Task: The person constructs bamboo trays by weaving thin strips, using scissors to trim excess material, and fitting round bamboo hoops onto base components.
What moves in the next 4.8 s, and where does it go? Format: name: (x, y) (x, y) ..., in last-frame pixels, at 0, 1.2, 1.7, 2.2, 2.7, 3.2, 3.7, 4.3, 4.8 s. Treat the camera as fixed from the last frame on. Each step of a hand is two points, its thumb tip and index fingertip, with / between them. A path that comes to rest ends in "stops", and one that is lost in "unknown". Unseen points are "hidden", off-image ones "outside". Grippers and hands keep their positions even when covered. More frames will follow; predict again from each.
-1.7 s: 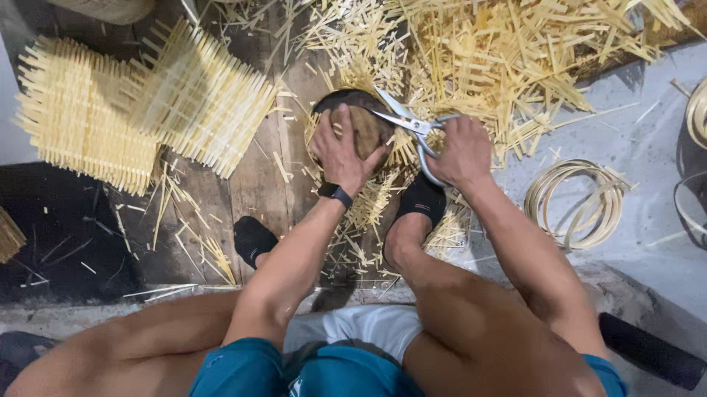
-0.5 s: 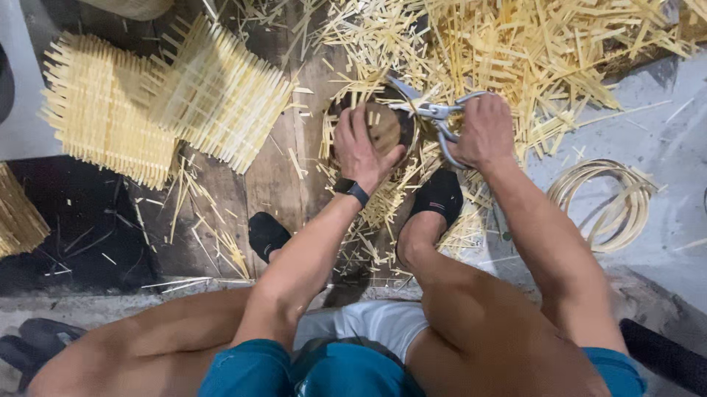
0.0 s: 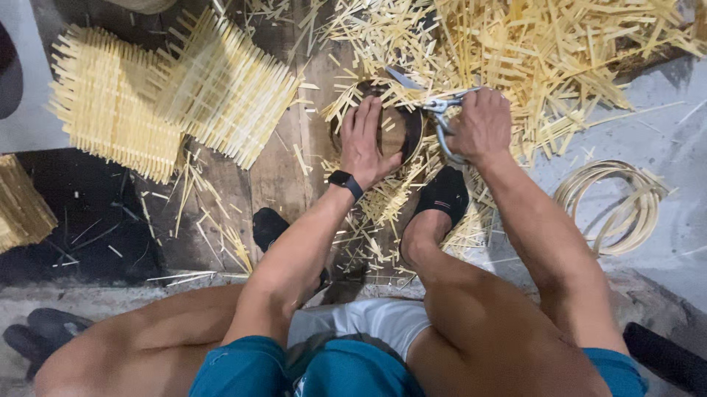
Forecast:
metal scissors: (439, 106) (439, 108) (440, 109) (443, 109) (452, 112) (458, 114) (512, 91) stops
left hand: (397, 154)/(370, 97) (396, 151)/(358, 97) (383, 169)/(393, 107) (394, 161)/(380, 100) (382, 167)/(398, 114) (379, 162)/(406, 118) (396, 93)/(388, 89) (359, 100)/(352, 96) (346, 128)/(340, 124)
right hand: (456, 124)/(474, 105) (443, 126)/(468, 100) (448, 128)/(471, 104) (458, 122)/(474, 106) (465, 124)/(481, 112) (465, 122)/(476, 117) (456, 135)/(464, 128) (424, 140)/(435, 140) (426, 146)/(431, 147)

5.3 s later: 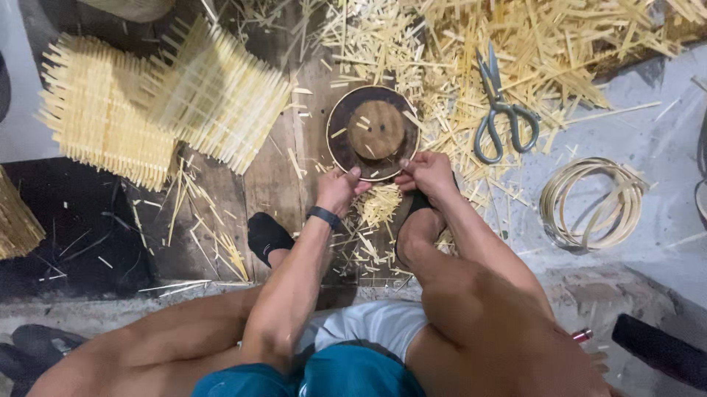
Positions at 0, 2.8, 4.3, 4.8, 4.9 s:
round wooden mold: (373, 131) (498, 139) hidden hidden hidden
woven bamboo mat: (221, 94) (221, 94) (351, 139) (364, 133) (364, 130)
right hand: (405, 156)/(407, 163) (485, 144)/(534, 109) (420, 128)/(410, 132) (406, 138)/(417, 131) (406, 135)/(419, 129)

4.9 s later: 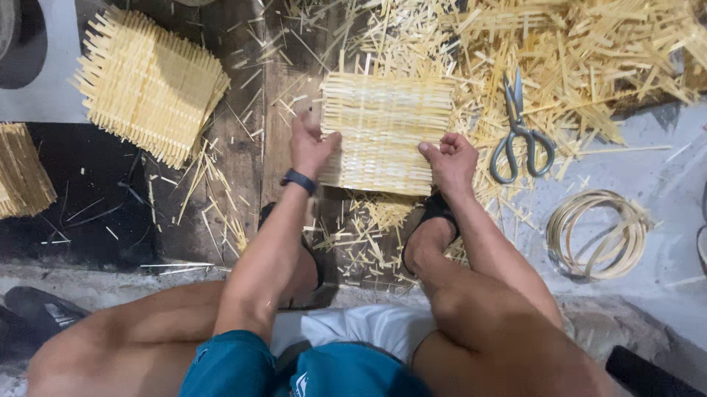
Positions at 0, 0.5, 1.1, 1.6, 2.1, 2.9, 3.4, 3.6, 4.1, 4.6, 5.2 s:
thin bamboo hoop: hidden hidden (630, 247) (439, 116) (378, 78) outside outside (309, 90) (338, 67) (381, 239) (377, 105)
left hand: (343, 138)/(323, 114) (368, 178)/(387, 149) (387, 162)/(387, 124) (418, 108)/(435, 115) (372, 140)/(377, 113) (382, 151)/(390, 126) (367, 126)/(376, 114) (273, 71)/(314, 62) (310, 90)/(328, 81) (346, 71)/(366, 150) (275, 67)/(307, 81)
right hand: (422, 145)/(435, 141) (476, 158)/(492, 152) (608, 254)/(607, 260) (462, 247)/(463, 213) (425, 152)/(405, 100) (380, 21)/outside outside (378, 89)/(374, 87) (443, 133)/(516, 79) (360, 165)/(369, 156) (484, 83)/(459, 75)

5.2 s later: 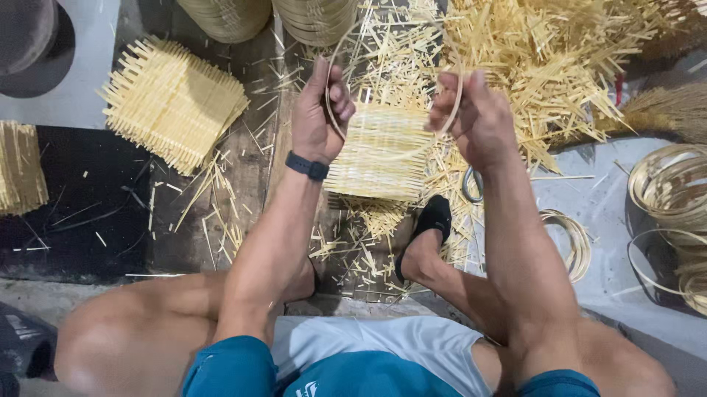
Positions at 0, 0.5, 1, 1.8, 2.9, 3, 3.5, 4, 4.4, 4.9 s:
woven bamboo mat: (378, 152) (378, 152) (378, 152) (378, 152) (378, 152) (378, 152) (378, 152) (387, 139) (389, 133) (379, 154)
thin bamboo hoop: (393, 88) (395, 155) (405, 98) (387, 118) (372, 156) (371, 157) (374, 160) (380, 152) (380, 147) (377, 157)
left hand: (317, 57)/(337, 72) (384, 92)/(381, 110) (357, 80)/(349, 100) (340, 86)/(341, 98) (333, 149)/(329, 146) (333, 150)/(330, 146) (334, 152)/(330, 149) (382, 122)/(385, 115) (381, 119)/(383, 114) (381, 118)/(376, 125)
right hand: (465, 76)/(445, 78) (444, 94)/(440, 122) (459, 86)/(445, 118) (447, 107)/(440, 121) (409, 155)/(414, 152) (409, 155)/(413, 153) (411, 157)/(415, 155) (350, 192)/(359, 163) (352, 188)/(356, 155) (394, 120)/(393, 124)

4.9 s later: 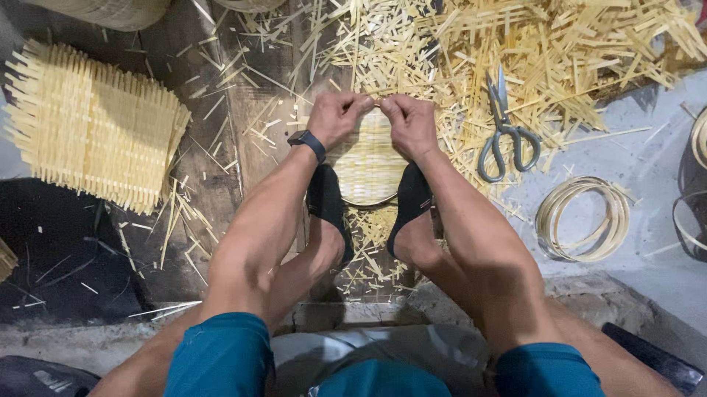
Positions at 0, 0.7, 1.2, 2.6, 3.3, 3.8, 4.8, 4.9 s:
metal scissors: (503, 127) (503, 127) (487, 130) (441, 142) (433, 137) (431, 134) (426, 131) (426, 132)
round wooden mold: hidden (369, 133) (351, 144) (369, 148) (364, 150) (365, 149) stops
woven bamboo mat: (368, 154) (397, 166) (361, 159) (375, 152) (369, 153) (372, 152) stops
left hand: (366, 101)/(363, 106) (367, 173)/(371, 168) (382, 164)/(349, 126) (376, 181)/(385, 125) (382, 187)/(387, 134) (394, 176)/(368, 121) (392, 180)/(378, 121) (386, 185)/(385, 125)
right hand: (383, 103)/(383, 106) (576, 175)/(579, 166) (482, 166)/(503, 148) (445, 159)/(466, 146) (450, 153)/(462, 140) (446, 154)/(462, 141) (435, 147)/(457, 130) (440, 146)/(457, 129)

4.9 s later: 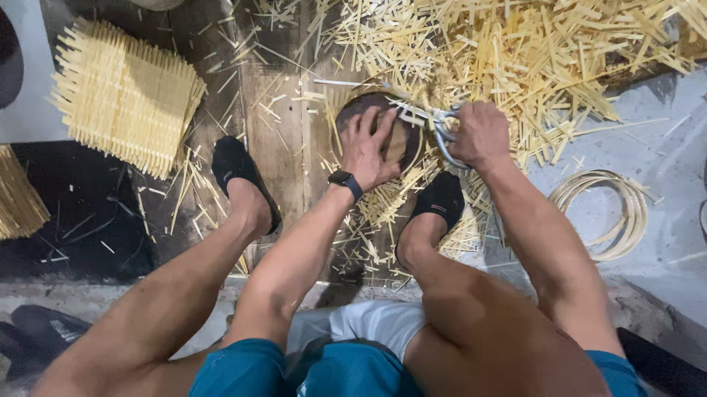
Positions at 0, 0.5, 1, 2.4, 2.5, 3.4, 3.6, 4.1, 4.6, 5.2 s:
metal scissors: (436, 119) (443, 121) (442, 119) (501, 104) stops
round wooden mold: (379, 132) (374, 132) (374, 134) (386, 147) (386, 147) (385, 140) (380, 136) (405, 146) (445, 147) (502, 151)
woven bamboo mat: (378, 133) (373, 133) (373, 134) (389, 145) (390, 144) (386, 145) (381, 137) (397, 125) (376, 120) (357, 110)
left hand: (393, 171)/(391, 110) (384, 177)/(398, 120) (390, 173)/(395, 113) (402, 99)/(393, 98) (405, 101)/(398, 99) (345, 133)/(341, 132) (359, 163)/(361, 161) (361, 155)/(363, 135) (343, 89)/(342, 115) (386, 145)/(394, 125)
right hand: (452, 134)/(470, 117) (457, 141)/(474, 128) (454, 140)/(472, 122) (426, 138)/(432, 135) (421, 135)/(426, 139) (425, 151)/(426, 156) (416, 159)/(415, 164) (411, 153)/(426, 130) (464, 152)/(466, 117) (478, 156)/(526, 128)

